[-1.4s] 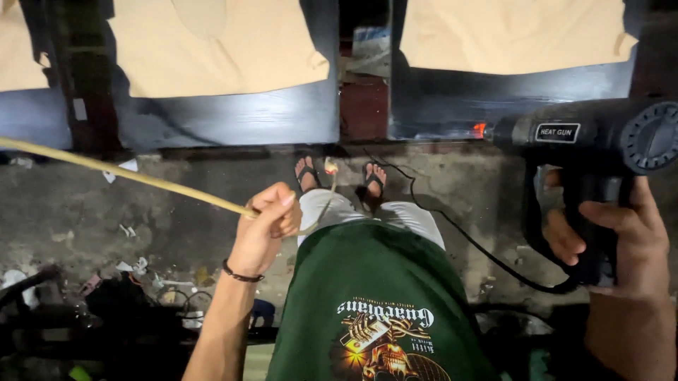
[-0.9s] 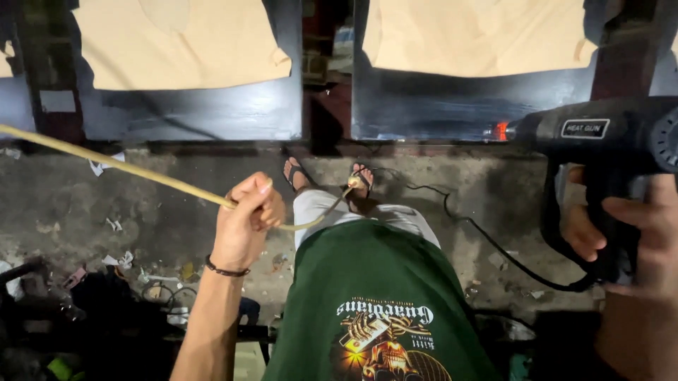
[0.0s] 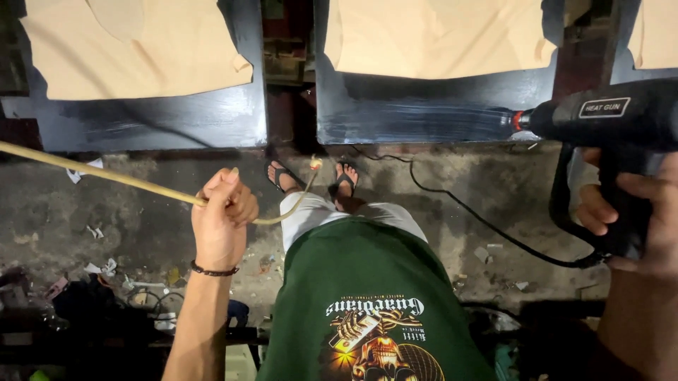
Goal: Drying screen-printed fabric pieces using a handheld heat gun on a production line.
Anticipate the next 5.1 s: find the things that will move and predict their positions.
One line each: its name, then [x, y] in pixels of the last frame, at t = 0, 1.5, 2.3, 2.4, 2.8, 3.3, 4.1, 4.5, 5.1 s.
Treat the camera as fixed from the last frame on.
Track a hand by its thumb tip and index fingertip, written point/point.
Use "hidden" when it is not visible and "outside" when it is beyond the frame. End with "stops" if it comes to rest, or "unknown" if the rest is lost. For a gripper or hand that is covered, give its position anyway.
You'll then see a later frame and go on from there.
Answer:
black heat gun: [625, 132] [516, 109] [448, 104] [441, 102] [405, 102] [387, 111] [519, 119] [569, 128] [564, 134]
yellow extension cord: [148, 187] [100, 186] [76, 168] [72, 166] [75, 160] [91, 158] [112, 139] [120, 129] [120, 124]
left hand: [237, 173]/[229, 205] [210, 183]/[199, 214] [200, 173]/[185, 204] [199, 173]/[184, 204] [200, 169]/[184, 200] [207, 164]/[190, 194] [228, 146]/[212, 175] [233, 141]/[216, 169] [235, 136]/[220, 162]
right hand: [624, 179]/[590, 156] [517, 158]/[512, 126] [453, 156]/[452, 115] [444, 155]/[445, 103] [407, 157]/[411, 116] [386, 162]/[386, 113] [517, 179]/[526, 152] [557, 178]/[573, 133] [552, 188]/[567, 159]

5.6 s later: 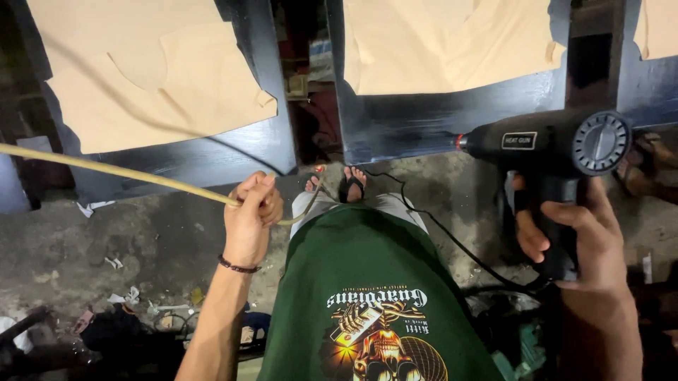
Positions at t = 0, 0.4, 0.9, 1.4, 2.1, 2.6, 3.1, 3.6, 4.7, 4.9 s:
black heat gun: [551, 161] [518, 166] [485, 173] [458, 178] [425, 186] [406, 191] [434, 187] [480, 181] [541, 182] [528, 182]
yellow extension cord: [167, 183] [150, 182] [135, 181] [124, 180] [112, 187] [109, 191] [115, 192] [132, 193] [157, 208] [149, 211]
left hand: [272, 178]/[259, 206] [264, 181]/[248, 209] [255, 183]/[238, 212] [247, 186]/[233, 216] [238, 195]/[225, 223] [237, 199]/[222, 227] [241, 200]/[227, 227] [256, 197]/[239, 226] [270, 201]/[252, 230] [264, 206]/[248, 234]
right hand: [546, 210]/[550, 167] [514, 213]/[515, 173] [482, 220]/[481, 173] [455, 227]/[455, 187] [423, 232]/[425, 197] [403, 237]/[404, 198] [429, 233]/[435, 183] [476, 227]/[476, 183] [536, 226]/[536, 176] [526, 227]/[527, 178]

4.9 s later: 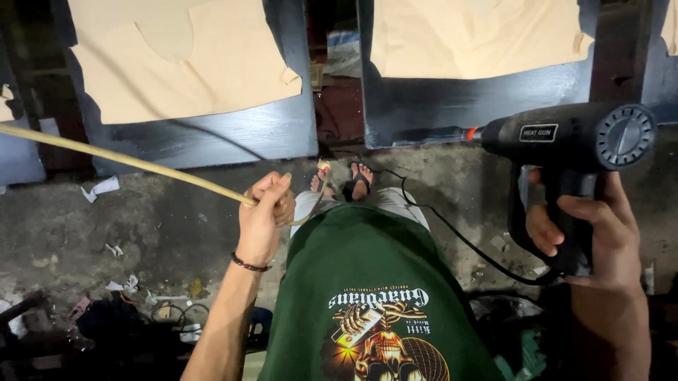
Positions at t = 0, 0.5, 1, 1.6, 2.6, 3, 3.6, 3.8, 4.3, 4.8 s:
black heat gun: [568, 156] [541, 158] [512, 162] [494, 164] [456, 170] [446, 173] [548, 160] [592, 154] outside outside
yellow extension cord: [175, 175] [163, 182] [158, 186] [152, 185] [143, 183] [144, 179] [199, 179] [219, 184] [275, 191] [330, 191]
left hand: [289, 178]/[271, 206] [280, 186]/[264, 215] [278, 190]/[262, 219] [275, 192]/[260, 222] [269, 194]/[253, 222] [277, 194]/[261, 222] [321, 183]/[305, 213] [331, 182]/[318, 210] [345, 175]/[339, 204] [389, 174]/[385, 200]
right hand: [563, 202]/[566, 152] [537, 207]/[543, 166] [513, 211]/[512, 172] [497, 212]/[497, 170] [455, 216]/[456, 183] [445, 220]/[445, 179] [545, 209]/[543, 162] [590, 205]/[593, 160] outside outside

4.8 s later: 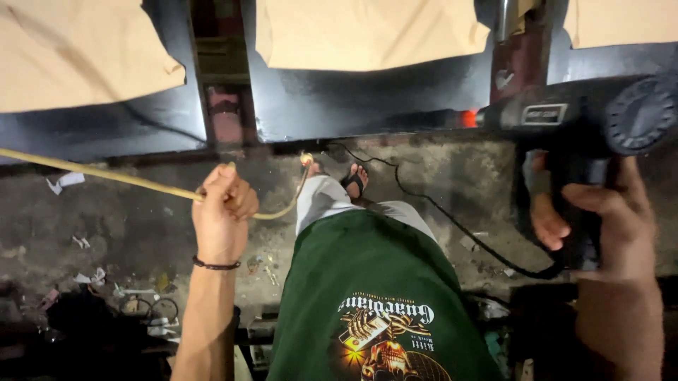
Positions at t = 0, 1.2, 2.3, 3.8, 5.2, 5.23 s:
black heat gun: [577, 140] [461, 154] outside outside outside outside
yellow extension cord: [148, 185] [152, 156] [463, 168] [586, 154] [537, 162] [536, 163]
left hand: [231, 169]/[229, 196] [262, 158]/[246, 185] [515, 156]/[496, 185] [608, 133]/[586, 164] [557, 142]/[553, 160] [557, 143]/[552, 162]
right hand: [569, 192]/[580, 146] [451, 201]/[462, 150] outside outside outside outside

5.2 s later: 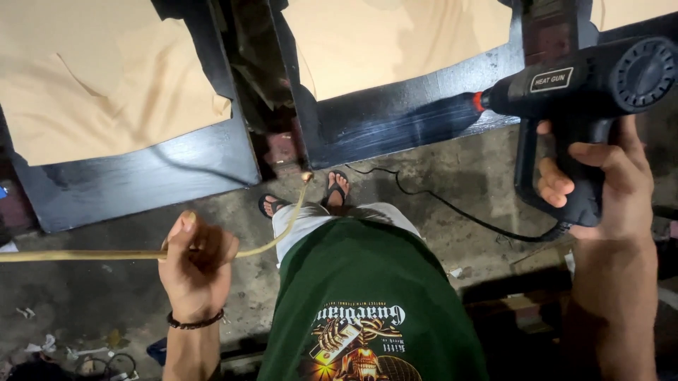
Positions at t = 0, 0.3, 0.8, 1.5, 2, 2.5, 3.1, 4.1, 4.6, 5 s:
black heat gun: [577, 104] [557, 105] [508, 113] [450, 132] [413, 137] [383, 150] [346, 169] [379, 174] [378, 182] [421, 162]
yellow extension cord: [148, 255] [142, 256] [108, 261] [78, 260] [64, 262] [49, 260] [27, 257] [42, 251] [99, 278] [119, 316]
left hand: [194, 224]/[198, 241] [188, 226]/[194, 237] [178, 230]/[180, 255] [169, 232]/[171, 259] [163, 235]/[161, 264] [159, 235]/[155, 264] [152, 237]/[145, 266] [155, 231]/[149, 258] [176, 241]/[178, 272] [162, 281]/[174, 298]
right hand: [573, 153]/[588, 99] [557, 155]/[567, 100] [509, 163]/[514, 112] [451, 180]/[453, 130] [416, 186]/[416, 129] [383, 198]/[388, 150] [345, 218]/[350, 170] [377, 225]/[382, 178] [388, 226]/[377, 182] [438, 208]/[413, 152]

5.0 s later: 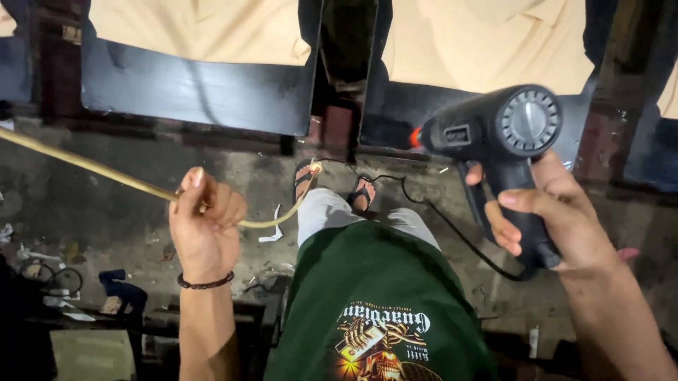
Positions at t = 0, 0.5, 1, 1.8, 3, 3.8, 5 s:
black heat gun: [498, 150] [511, 162] [570, 156] [613, 177] [660, 211] outside outside
yellow extension cord: [154, 190] [161, 187] [203, 197] [325, 221] [323, 148] [309, 126] [309, 117]
left hand: [203, 177]/[208, 198] [210, 174]/[213, 202] [234, 181]/[240, 196] [284, 176]/[287, 209] [341, 124]/[346, 164] [350, 119]/[346, 158] [348, 110]/[345, 145]
right hand: [500, 196]/[490, 141] [518, 204]/[505, 183] [574, 204]/[561, 163] [616, 218]/[617, 146] [643, 245]/[666, 188] outside [676, 247]/outside

